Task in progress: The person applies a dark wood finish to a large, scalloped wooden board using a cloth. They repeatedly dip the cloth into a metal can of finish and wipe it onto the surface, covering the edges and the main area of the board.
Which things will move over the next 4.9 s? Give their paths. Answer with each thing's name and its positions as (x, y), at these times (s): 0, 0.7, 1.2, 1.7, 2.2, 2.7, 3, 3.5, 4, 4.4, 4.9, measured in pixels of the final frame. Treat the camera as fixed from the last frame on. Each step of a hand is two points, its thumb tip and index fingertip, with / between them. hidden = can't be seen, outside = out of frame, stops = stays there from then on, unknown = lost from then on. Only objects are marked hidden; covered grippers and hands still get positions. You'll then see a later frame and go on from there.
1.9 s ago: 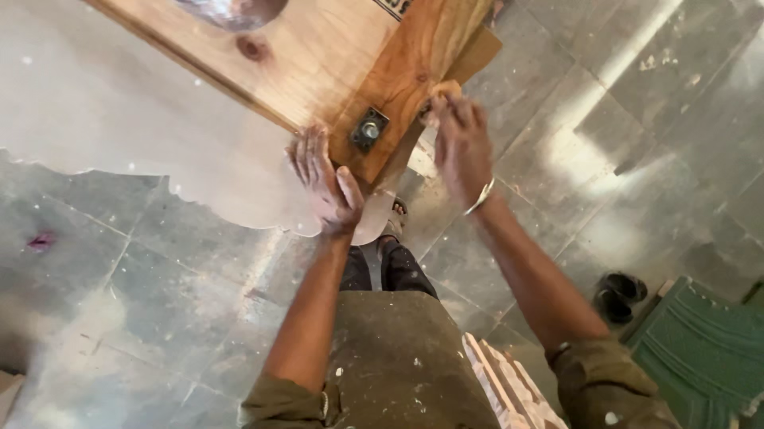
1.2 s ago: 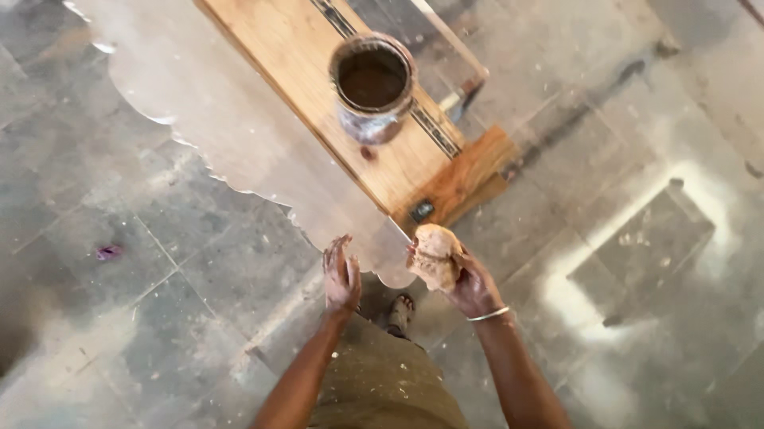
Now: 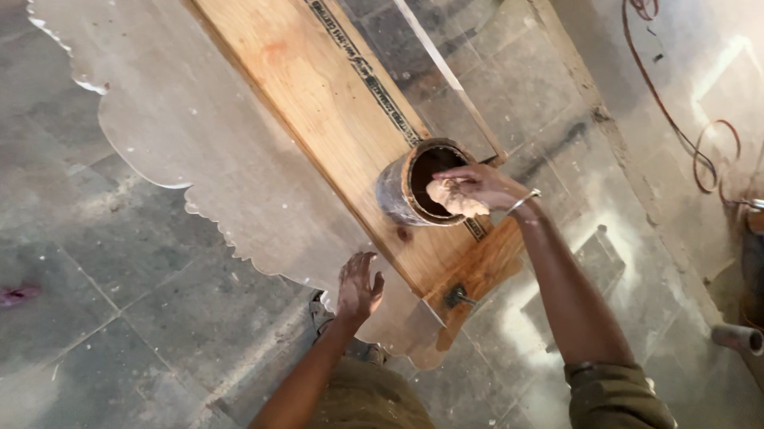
orange-stained cloth rag: (454, 197) (482, 250) (441, 363) (440, 359) (491, 272) (487, 282) (485, 288) (486, 274) (550, 393) outside outside
left hand: (379, 274)/(373, 253) (415, 324)/(417, 301) (445, 332)/(445, 310) (453, 334)/(450, 308) (449, 334)/(447, 308) (450, 335)/(449, 309) (450, 336)/(447, 309) (441, 340)/(445, 313) (519, 408)/(524, 385) outside outside
right hand: (453, 193)/(437, 177) (491, 258)/(487, 232) (445, 363)/(439, 348) (439, 365)/(445, 348) (493, 274)/(501, 268) (496, 276)/(498, 273) (469, 313)/(474, 302) (494, 281)/(489, 276) (556, 413)/(552, 406) outside outside

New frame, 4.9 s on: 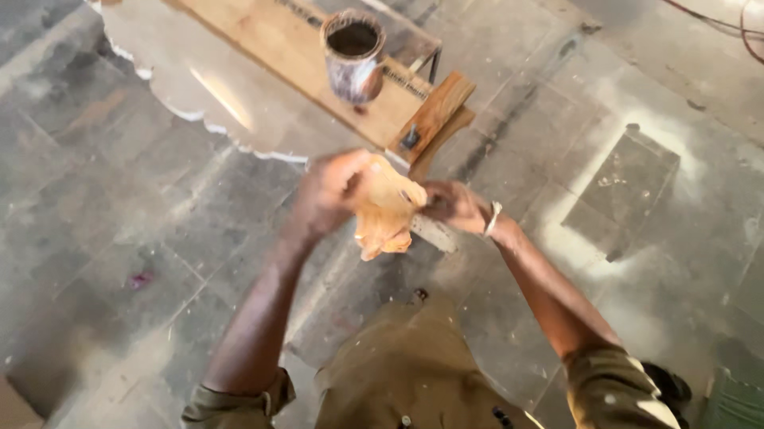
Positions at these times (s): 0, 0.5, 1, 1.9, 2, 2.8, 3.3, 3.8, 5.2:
orange-stained cloth rag: (386, 209) (204, 295) (97, 318) (139, 307) (160, 328) (224, 272) (195, 287) (191, 310) (274, 285)
left hand: (374, 169)/(371, 166) (83, 264)/(98, 257) outside outside outside (223, 307)/(229, 302) (113, 380)/(135, 380) (119, 386)/(122, 370) (250, 323)/(273, 309)
right hand: (422, 218)/(413, 201) (291, 278)/(290, 261) (245, 211)/(240, 208) (267, 205)/(252, 206) (280, 211)/(268, 213) (197, 270)/(139, 247) (201, 197)/(177, 196) (197, 259)/(135, 216) (265, 262)/(261, 272)

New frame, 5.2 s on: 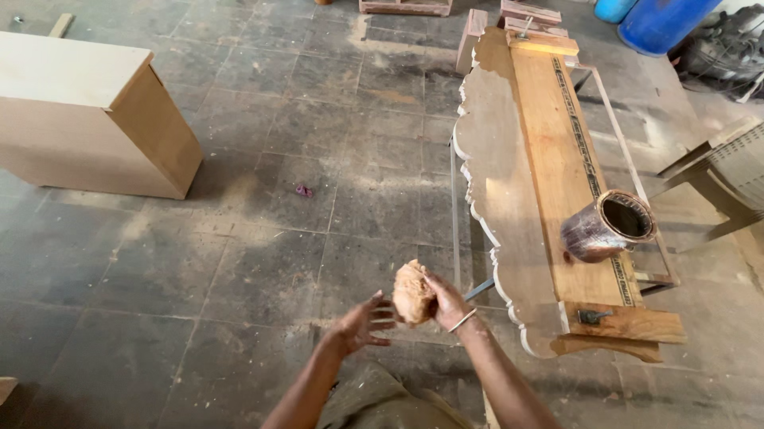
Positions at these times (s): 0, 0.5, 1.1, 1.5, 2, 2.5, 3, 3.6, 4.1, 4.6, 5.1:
orange-stained cloth rag: (412, 292) (429, 313) (414, 291) (417, 303) (411, 302) (408, 298) (408, 302) (408, 304) (406, 298) (411, 286) (414, 298)
left hand: (379, 295)/(390, 304) (426, 293)/(429, 291) (400, 290)/(406, 292) (417, 286)/(415, 279) (402, 288)/(404, 287) (397, 278)/(394, 278) (396, 285)/(395, 282) (401, 289)/(397, 273) (393, 282)/(381, 272) (400, 288)/(391, 280) (400, 278)/(393, 270)
right hand: (428, 274)/(413, 275) (452, 296)/(420, 299) (429, 288)/(418, 282) (427, 289)/(427, 263) (426, 285)/(415, 278) (418, 289)/(409, 282) (416, 293)/(409, 290) (419, 284)/(409, 289) (413, 290)/(405, 283) (422, 285)/(416, 278) (423, 281)/(408, 277)

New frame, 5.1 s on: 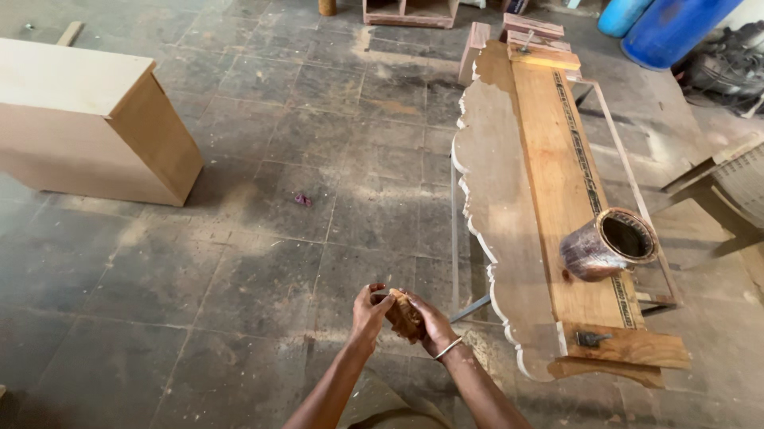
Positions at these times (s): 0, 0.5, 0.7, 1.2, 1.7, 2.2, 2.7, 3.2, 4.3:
orange-stained cloth rag: (405, 316) (399, 316) (407, 311) (461, 280) (626, 236) (613, 253) (627, 261) (639, 250) (626, 239)
left hand: (391, 296)/(384, 286) (381, 295)/(375, 288) (382, 292)/(379, 290) (449, 265)/(444, 255) (535, 259)/(536, 264) (534, 261)/(536, 266) (542, 267)/(544, 272) (528, 242)/(528, 249) (538, 228)/(538, 236)
right hand: (414, 299)/(399, 294) (413, 307)/(395, 308) (414, 305)/(402, 300) (478, 274)/(467, 261) (629, 237)/(633, 228) (610, 249)/(613, 242) (621, 255)/(624, 253) (655, 251)/(649, 245) (627, 237)/(629, 236)

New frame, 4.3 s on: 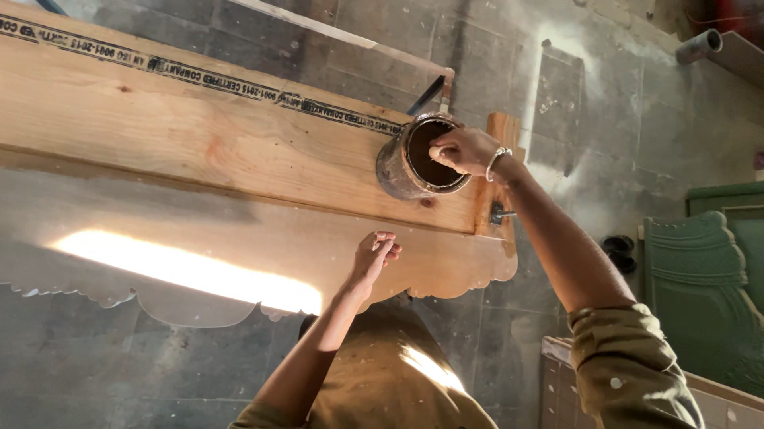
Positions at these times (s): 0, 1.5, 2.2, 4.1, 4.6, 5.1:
orange-stained cloth rag: (442, 154) (473, 286) (493, 291) hidden (515, 257) (496, 293)
left hand: (389, 240)/(393, 238) (491, 275)/(510, 271) (499, 278)/(514, 272) (506, 263)/(515, 252) (521, 267)/(517, 249) (503, 271)/(504, 262)
right hand: (444, 155)/(433, 143) (475, 287)/(481, 283) (489, 293)/(496, 288) (491, 162)/(489, 164) (515, 276)/(514, 259) (490, 297)/(506, 286)

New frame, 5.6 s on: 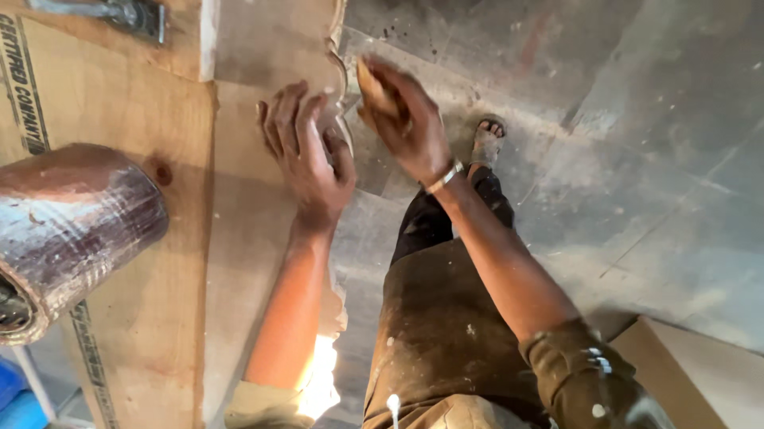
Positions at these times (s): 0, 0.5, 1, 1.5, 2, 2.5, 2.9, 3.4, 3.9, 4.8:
orange-stained cloth rag: (375, 89) (355, 111) (372, 140) (355, 121) (359, 193) (356, 191) (346, 206) (348, 218) (353, 236) (337, 242)
left hand: (331, 131)/(318, 93) (334, 132)/(320, 91) (330, 137)/(308, 91) (334, 138)/(313, 96) (320, 140)/(310, 96) (292, 129)/(275, 97) (310, 229)/(304, 190) (317, 239)/(312, 200) (311, 234)/(306, 198) (300, 243)/(305, 206)
right hand: (363, 110)/(360, 74) (364, 121)/(348, 96) (369, 127)/(366, 100) (358, 122)/(355, 109) (364, 204)/(360, 182) (359, 198)/(358, 175) (362, 217)/(350, 200) (349, 218)/(351, 209) (349, 236)/(351, 226) (332, 243)/(343, 229)

